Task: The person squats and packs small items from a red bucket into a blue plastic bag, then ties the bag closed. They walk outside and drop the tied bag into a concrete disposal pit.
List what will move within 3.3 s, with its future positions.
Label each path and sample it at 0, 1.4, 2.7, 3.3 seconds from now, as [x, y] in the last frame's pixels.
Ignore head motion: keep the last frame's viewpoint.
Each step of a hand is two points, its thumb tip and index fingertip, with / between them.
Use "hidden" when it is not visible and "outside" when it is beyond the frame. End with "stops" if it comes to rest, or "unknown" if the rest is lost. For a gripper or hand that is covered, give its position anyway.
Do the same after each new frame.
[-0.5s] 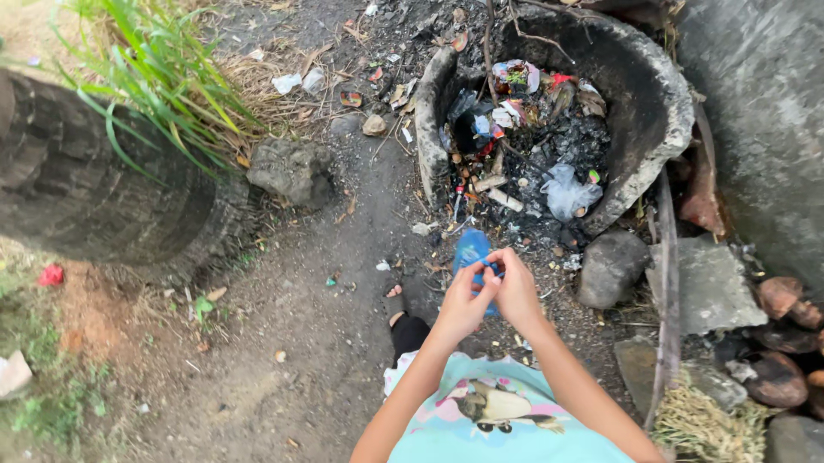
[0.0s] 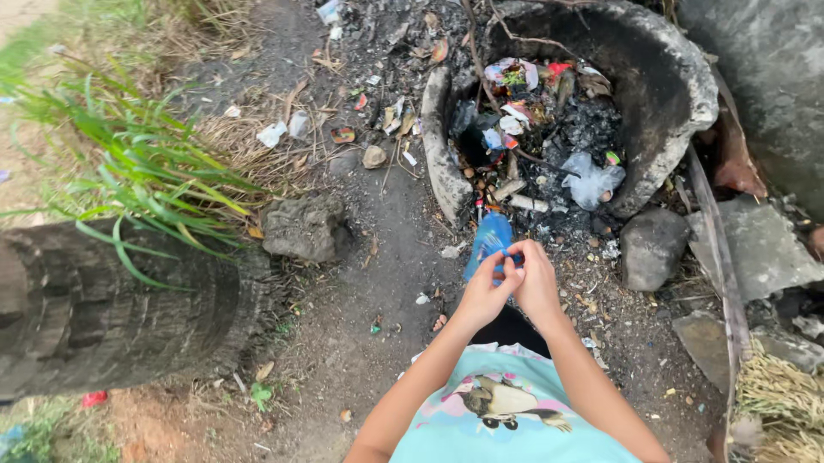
tied blue plastic bag: [491, 240] [452, 81] stops
left hand: [520, 275]/[503, 253] [471, 86]/[473, 91] [428, 55]/[446, 81] [429, 77]/[435, 69]
right hand: [510, 262]/[514, 255] [469, 104]/[470, 97] [461, 109]/[472, 92] [434, 108]/[450, 88]

